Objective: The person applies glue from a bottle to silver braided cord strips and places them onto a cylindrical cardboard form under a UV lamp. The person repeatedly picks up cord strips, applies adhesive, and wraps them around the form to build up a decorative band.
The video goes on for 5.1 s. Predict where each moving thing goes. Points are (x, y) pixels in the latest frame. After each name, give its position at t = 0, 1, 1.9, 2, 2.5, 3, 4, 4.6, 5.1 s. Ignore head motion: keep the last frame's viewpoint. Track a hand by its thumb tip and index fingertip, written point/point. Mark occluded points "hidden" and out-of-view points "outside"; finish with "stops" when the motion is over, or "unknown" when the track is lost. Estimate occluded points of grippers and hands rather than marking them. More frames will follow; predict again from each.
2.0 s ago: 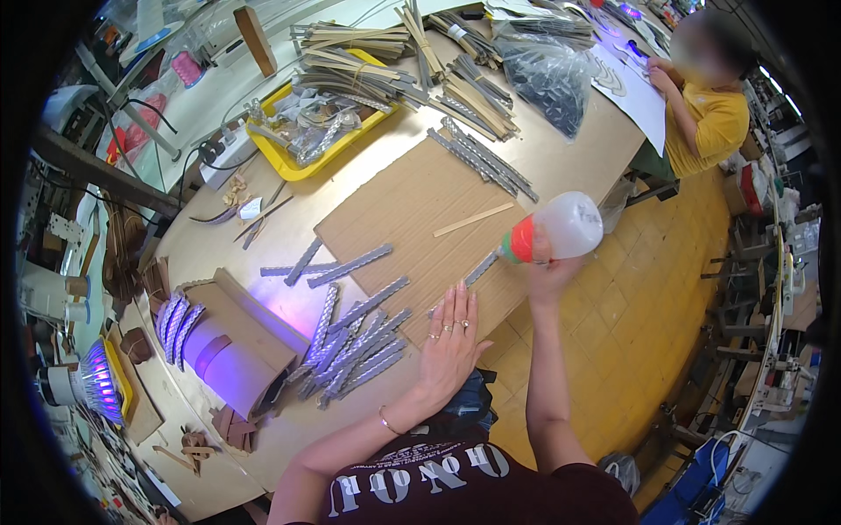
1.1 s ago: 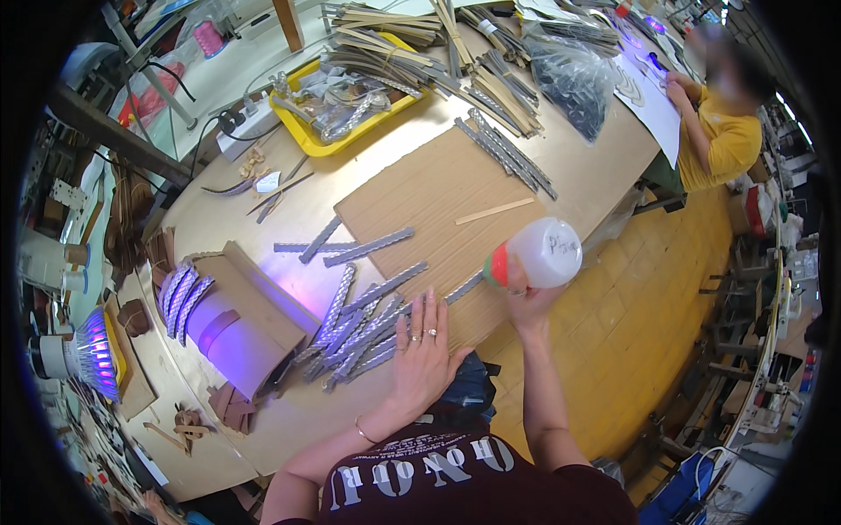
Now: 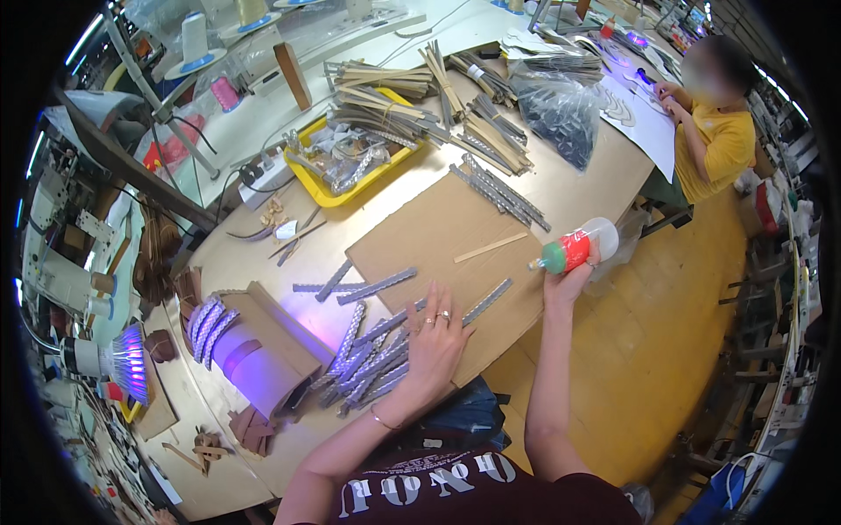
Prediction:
glue bottle with red label and green cap: (578, 248) (563, 245) (588, 264) (582, 259) (557, 248) (509, 295) (512, 307) (511, 308) (585, 237)
silver braided cord strip: hidden hidden (484, 296) (481, 299) (482, 302) (467, 322) (464, 332) (464, 325) (490, 298)
left hand: (467, 330)/(455, 309) (478, 193)/(486, 180) (477, 336)/(471, 304) (473, 354)/(466, 319) (467, 364)/(453, 326) (469, 361)/(454, 327) (469, 369)/(449, 334) (464, 360)/(445, 331) (473, 345)/(460, 317)
right hand: (598, 243)/(581, 234) (579, 240)/(574, 230) (589, 260)/(596, 250) (574, 255)/(583, 245) (529, 249)/(563, 234) (469, 312)/(519, 270) (471, 321)/(521, 286) (471, 323)/(524, 283) (606, 232)/(591, 225)

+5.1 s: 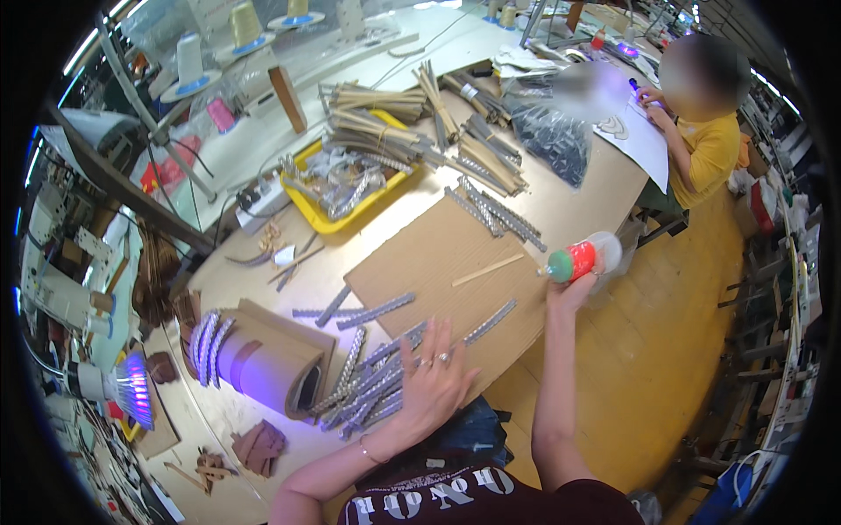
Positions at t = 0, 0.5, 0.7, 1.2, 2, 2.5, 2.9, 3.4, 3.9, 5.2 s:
glue bottle with red label and green cap: (582, 259) (580, 258) (579, 260) (596, 278) (592, 309) (595, 312) (580, 309) (555, 301) (548, 305) (527, 352)
silver braided cord strip: (489, 323) (471, 320) stops
silver braided cord strip: hidden hidden hidden (507, 337) (505, 342) (501, 344) (500, 342) (499, 348) (499, 349) (488, 350)
left hand: (473, 370)/(460, 344) (480, 234)/(484, 226) (464, 231)/(475, 221) (487, 371)/(486, 360) (480, 389)/(475, 368) (471, 374)/(467, 359) (483, 386)/(476, 357) (499, 409)/(487, 364) (499, 406)/(489, 362) (478, 404)/(449, 366)
right hand: (603, 252)/(588, 246) (579, 255)/(568, 248) (575, 256)/(564, 249) (613, 277)/(591, 265) (629, 318)/(603, 301) (629, 324)/(606, 306) (600, 325)/(609, 311) (555, 318)/(580, 303) (547, 324)/(567, 308) (507, 365)/(520, 347)

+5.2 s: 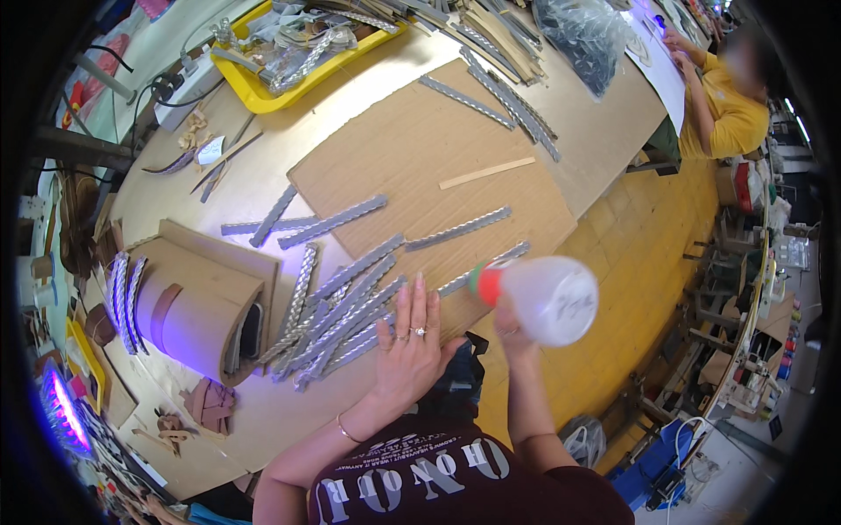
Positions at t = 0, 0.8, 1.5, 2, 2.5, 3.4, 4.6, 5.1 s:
glue bottle with red label and green cap: (539, 297) (623, 215) (617, 180) (617, 180) (617, 180) (589, 172) (596, 180) (596, 180)
silver braided cord strip: (473, 272) (482, 272) (462, 263) (471, 269) (473, 272) hidden (367, 141) (367, 141)
silver braided cord strip: (467, 101) (467, 101) (467, 101) (467, 101) (467, 101) (467, 101) (464, 269) (462, 278)
left hand: (456, 337)/(426, 291) (448, 295)/(439, 276) (434, 297)/(425, 288) (436, 299)/(427, 289) (440, 300)/(429, 291) (415, 113)/(407, 83) (450, 324)/(449, 285) (485, 340)/(479, 289)
right hand: (494, 293)/(513, 274) (620, 205)/(597, 189) (589, 163)/(610, 169) (513, 248)/(521, 245) (508, 254)/(518, 252) (579, 164)/(615, 182) (516, 260)/(525, 249) (512, 264)/(522, 263)

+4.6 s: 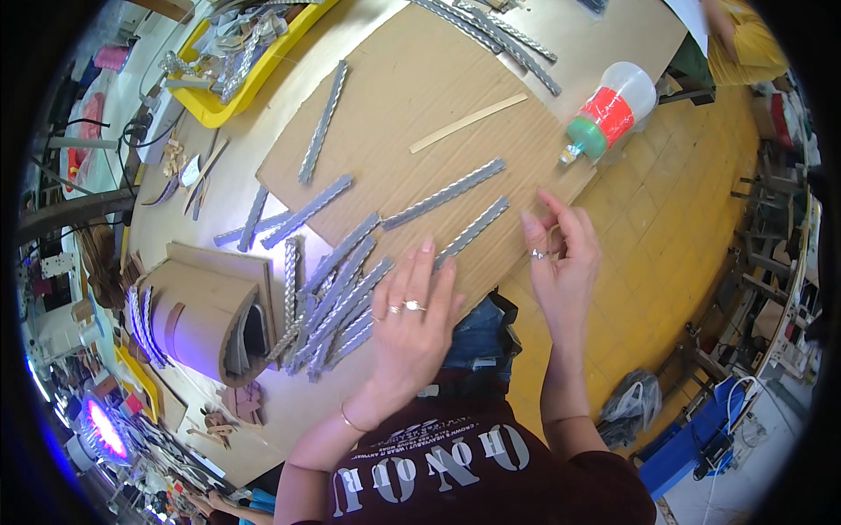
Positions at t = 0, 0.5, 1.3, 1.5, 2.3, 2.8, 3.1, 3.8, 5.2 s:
silver braided cord strip: (464, 238) (468, 246) (470, 246) (470, 247) (475, 241) (485, 226) (495, 231) (455, 261) (458, 264)
left hand: (457, 300)/(446, 259) (506, 311)/(490, 256) (507, 298)/(494, 251) (506, 299)/(494, 251) (487, 322)/(453, 262) (473, 319)/(479, 284) (459, 306)/(491, 276) (497, 314)/(484, 260) (491, 296)/(488, 260)
right hand: (523, 220)/(535, 205) (521, 225)/(535, 223) (532, 214)/(542, 220) (531, 213)/(541, 219) (535, 210)/(549, 201) (515, 260)/(531, 247) (493, 292)/(505, 272) (517, 249)/(533, 224) (513, 234)/(525, 232)

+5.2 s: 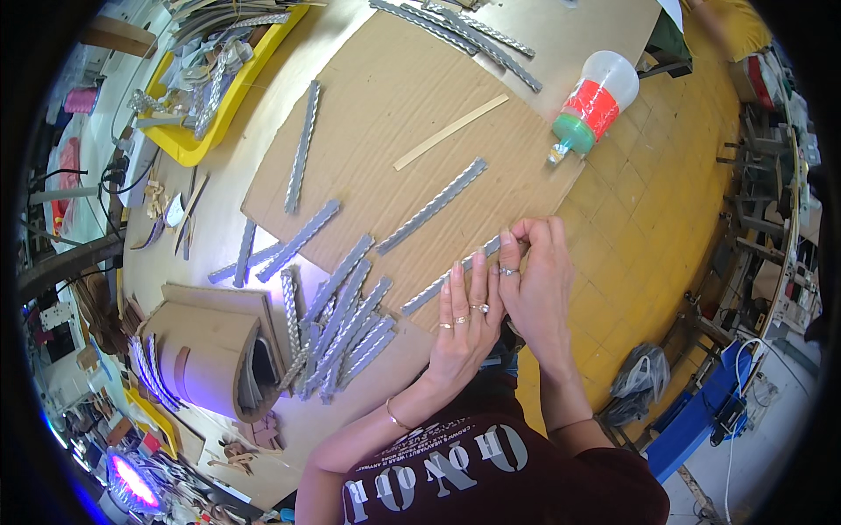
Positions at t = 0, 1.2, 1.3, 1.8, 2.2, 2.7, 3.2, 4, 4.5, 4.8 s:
glue bottle with red label and green cap: (595, 104) (592, 107) (585, 94) (642, 199) (645, 192) (604, 178) (585, 201) (505, 258) (623, 141) (605, 119)
silver braided cord strip: (455, 273) (470, 241) (468, 236) (468, 222) (470, 224) (473, 225) (474, 226) (436, 254) (473, 227) (472, 235)
left hand: (490, 299)/(484, 265) (522, 300)/(502, 247) (519, 300)/(499, 245) (509, 296)/(483, 244) (503, 297)/(477, 247) (502, 297)/(482, 247) (503, 296)/(484, 246) (465, 311)/(417, 268) (459, 290)/(425, 256) (442, 276)/(427, 259)
right hand: (506, 238)/(518, 234) (593, 124)/(645, 119) (576, 76)/(643, 82) (653, 206)/(612, 143) (597, 183)/(635, 154) (543, 168)/(572, 155) (522, 192)/(553, 178) (443, 258)/(469, 234) (633, 126)/(616, 108) (626, 108)/(598, 87)

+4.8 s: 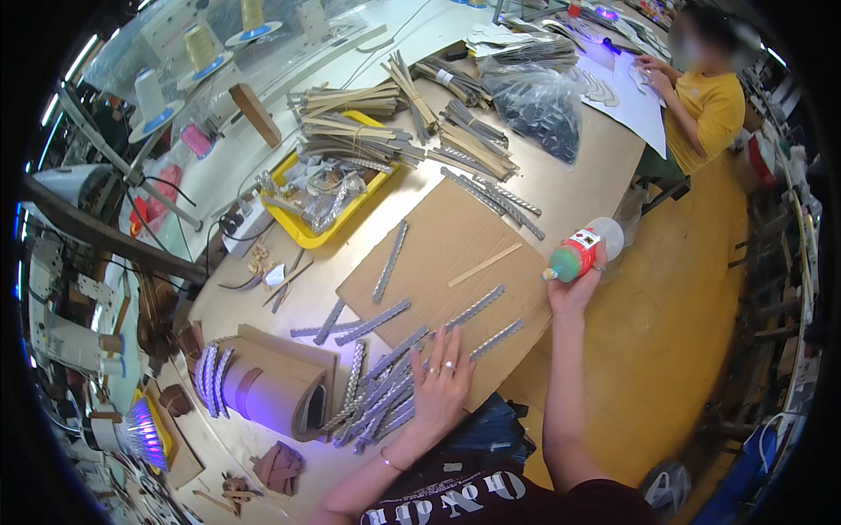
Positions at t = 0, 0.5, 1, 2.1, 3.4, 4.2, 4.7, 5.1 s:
glue bottle with red label and green cap: (585, 251) (581, 253) (575, 253) (576, 251) (572, 269) (560, 289) (559, 299) (539, 360)
left hand: (469, 369)/(460, 354) (379, 386)/(374, 364) (501, 224)/(511, 208) (505, 220)/(511, 214) (520, 387)/(506, 327) (519, 393)/(505, 336) (495, 422)/(481, 376) (494, 421)/(480, 376)
right hand: (603, 240)/(586, 229) (601, 248)/(582, 235) (593, 249)/(573, 233) (593, 247)/(576, 231) (536, 274)/(557, 255) (520, 299)/(541, 276) (518, 308)/(537, 284) (489, 377)/(494, 350)

